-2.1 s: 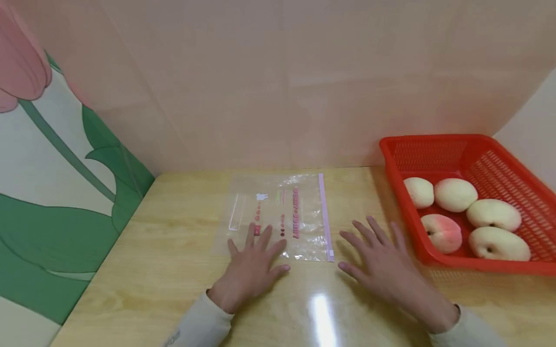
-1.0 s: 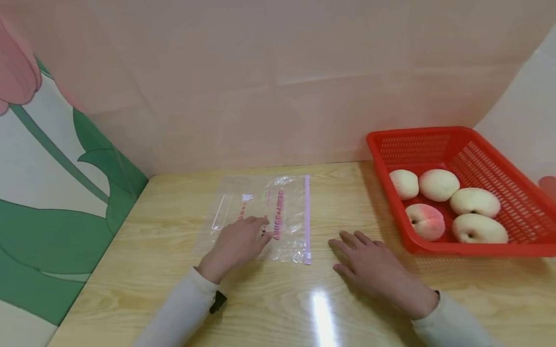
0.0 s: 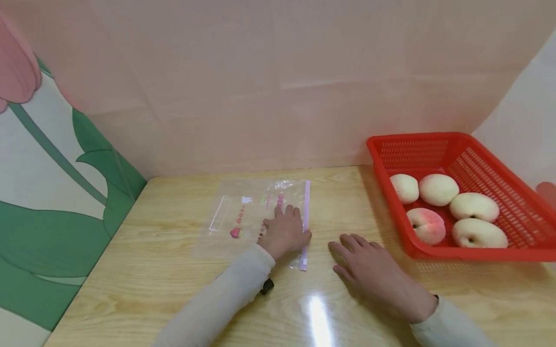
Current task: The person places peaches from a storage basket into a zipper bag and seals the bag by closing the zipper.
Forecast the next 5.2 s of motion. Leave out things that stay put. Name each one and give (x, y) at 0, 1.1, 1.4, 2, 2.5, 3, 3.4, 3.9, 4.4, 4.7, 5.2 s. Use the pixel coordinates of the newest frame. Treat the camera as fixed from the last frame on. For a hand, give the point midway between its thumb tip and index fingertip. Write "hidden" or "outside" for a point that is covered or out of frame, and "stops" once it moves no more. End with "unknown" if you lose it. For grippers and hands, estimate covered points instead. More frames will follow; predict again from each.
clear zipper bag with pink zip: (256, 222) (253, 218) (254, 217) (255, 218) (255, 217) (254, 214) (255, 213) (257, 211) stops
left hand: (312, 222) (318, 227) (315, 221) (307, 224) (303, 222) (305, 206) (297, 199) (285, 193) (278, 189) stops
right hand: (343, 257) (319, 236) (319, 238) (319, 237) (319, 237) (319, 237) (319, 237) (319, 237) (320, 238) (319, 238) (327, 227)

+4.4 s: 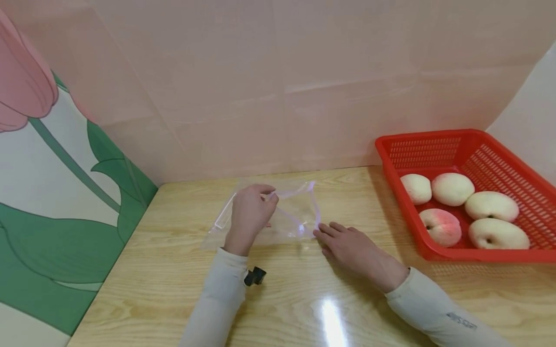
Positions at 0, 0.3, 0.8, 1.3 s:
right hand: (330, 241) (330, 241) (338, 230) (399, 207)

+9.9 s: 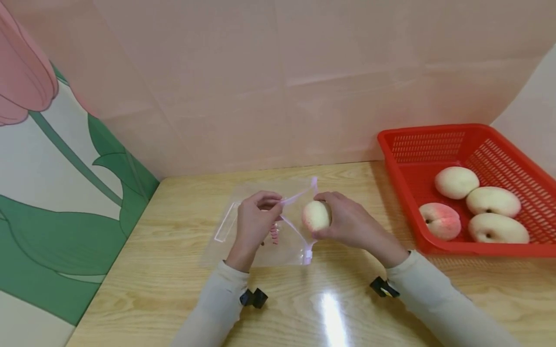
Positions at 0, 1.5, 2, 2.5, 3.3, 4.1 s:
pale peach with pink blush: (316, 217) (314, 222) (300, 228) (298, 226) (278, 229) (278, 229)
right hand: (325, 217) (325, 221) (319, 222) (320, 222) (335, 201) (418, 186)

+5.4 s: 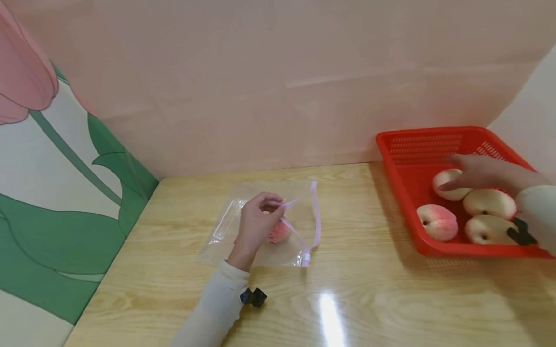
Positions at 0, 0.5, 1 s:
pale peach with pink blush: (452, 184) (447, 178) (444, 174)

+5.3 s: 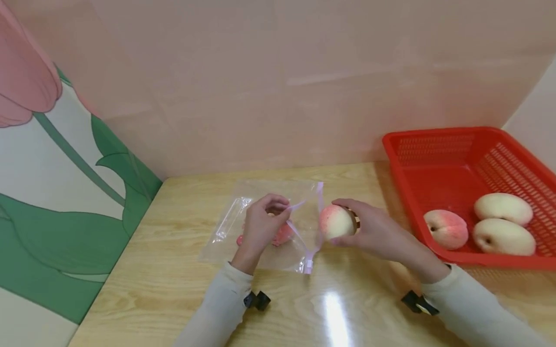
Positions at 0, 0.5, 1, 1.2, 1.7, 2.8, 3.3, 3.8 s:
pale peach with pink blush: (337, 223) (320, 223) (311, 229) (311, 232) (308, 230) (296, 227) (293, 230) (287, 234)
right hand: (343, 223) (327, 222) (321, 229) (324, 230) (325, 232) (327, 229) (326, 227) (322, 233)

